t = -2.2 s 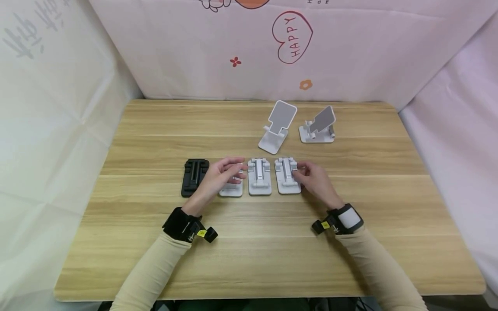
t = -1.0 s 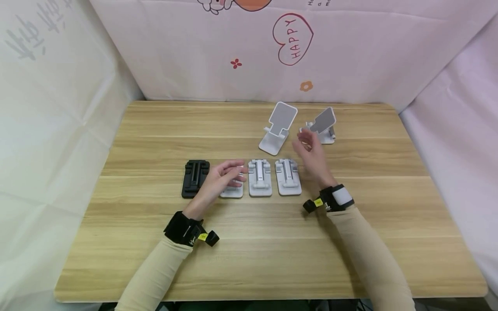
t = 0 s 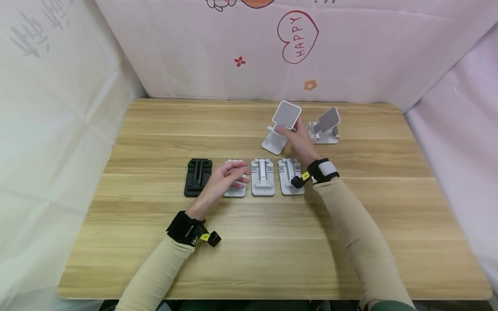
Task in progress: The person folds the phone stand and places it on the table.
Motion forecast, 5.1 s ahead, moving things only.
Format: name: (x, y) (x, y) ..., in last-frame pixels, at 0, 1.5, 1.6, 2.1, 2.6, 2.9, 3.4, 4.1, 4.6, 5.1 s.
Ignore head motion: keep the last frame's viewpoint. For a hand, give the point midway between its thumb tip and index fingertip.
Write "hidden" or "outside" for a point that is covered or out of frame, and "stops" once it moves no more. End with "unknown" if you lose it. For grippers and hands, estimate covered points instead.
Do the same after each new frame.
white folding phone stand: (281, 128) (281, 131) (279, 134) (267, 155) (267, 162) (267, 163) (267, 164) (267, 169) stops
left hand: (250, 166) (251, 166) (250, 164) (254, 163) (258, 169) (259, 170) (259, 172) (259, 176) stops
right hand: (287, 119) (291, 118) (288, 121) (275, 141) (273, 149) (273, 151) (269, 158) stops

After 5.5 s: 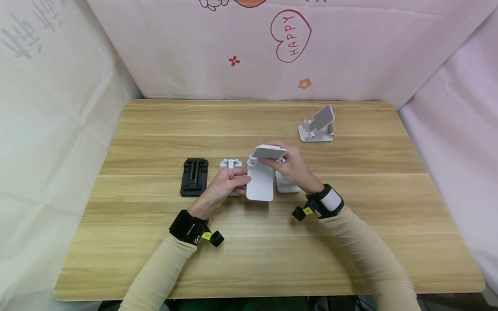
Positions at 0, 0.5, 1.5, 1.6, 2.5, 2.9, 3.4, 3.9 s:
white folding phone stand: (262, 171) (262, 171) (255, 170) stops
left hand: (257, 175) (256, 175) (251, 169) (250, 169) (247, 168) stops
right hand: (266, 155) (266, 155) (268, 161) (268, 163) (260, 181) (260, 184) (270, 171) (274, 160)

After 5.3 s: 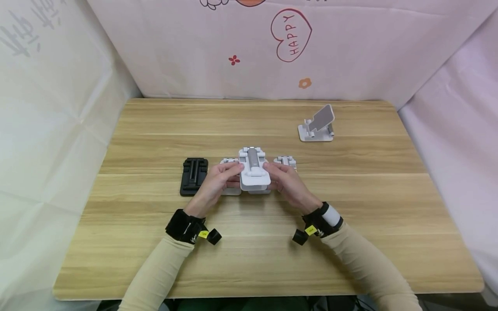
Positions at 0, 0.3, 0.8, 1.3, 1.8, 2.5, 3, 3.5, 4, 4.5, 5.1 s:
white folding phone stand: (254, 168) (254, 168) (255, 169) (255, 170) (270, 168) (315, 167) (314, 172) stops
right hand: (268, 164) (267, 165) (268, 167) (268, 169) (284, 165) (328, 165) (327, 168) (327, 171) (328, 170) (337, 140) (328, 121)

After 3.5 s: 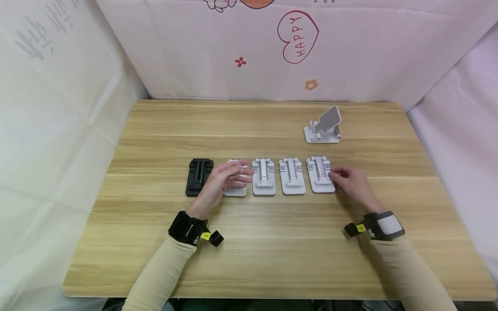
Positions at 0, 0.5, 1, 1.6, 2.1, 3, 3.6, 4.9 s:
white folding phone stand: (324, 127) (324, 127) (324, 127) (324, 127) (324, 125) (324, 123) (292, 139) (272, 182)
left hand: (250, 164) (251, 165) (252, 166) (252, 168) (253, 169) (255, 168) (256, 164) (264, 181)
right hand: (333, 173) (335, 172) (343, 142) (335, 122) (333, 123) (333, 123) (301, 141) (277, 174)

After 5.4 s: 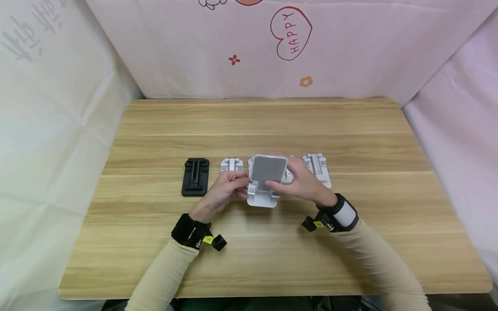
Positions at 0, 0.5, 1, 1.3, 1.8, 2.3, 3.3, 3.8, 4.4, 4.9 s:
white folding phone stand: (265, 181) (266, 182) (265, 183) (264, 184) (264, 185) (264, 185) (260, 175) (260, 175) (257, 172) (256, 172)
left hand: (257, 178) (259, 180) (258, 180) (258, 181) (259, 182) (260, 184) (256, 173) (256, 172) (252, 172) (250, 170)
right hand: (269, 172) (270, 174) (269, 174) (268, 173) (269, 172) (270, 171) (279, 164) (277, 168) (271, 176) (267, 184)

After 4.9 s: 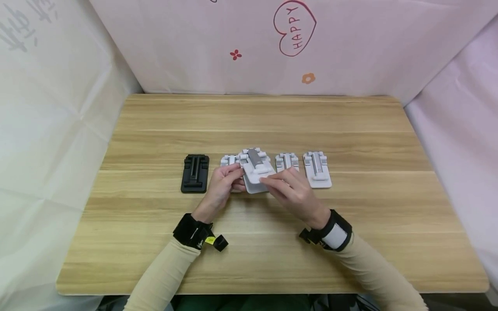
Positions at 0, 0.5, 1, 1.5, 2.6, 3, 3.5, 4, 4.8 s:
white folding phone stand: (257, 169) (255, 170) (257, 169) (259, 171) (259, 173) (259, 173) (270, 172) (310, 166) (343, 167)
right hand: (268, 182) (267, 186) (277, 165) (273, 167) (271, 171) (270, 172) (283, 168) (321, 162) (355, 164)

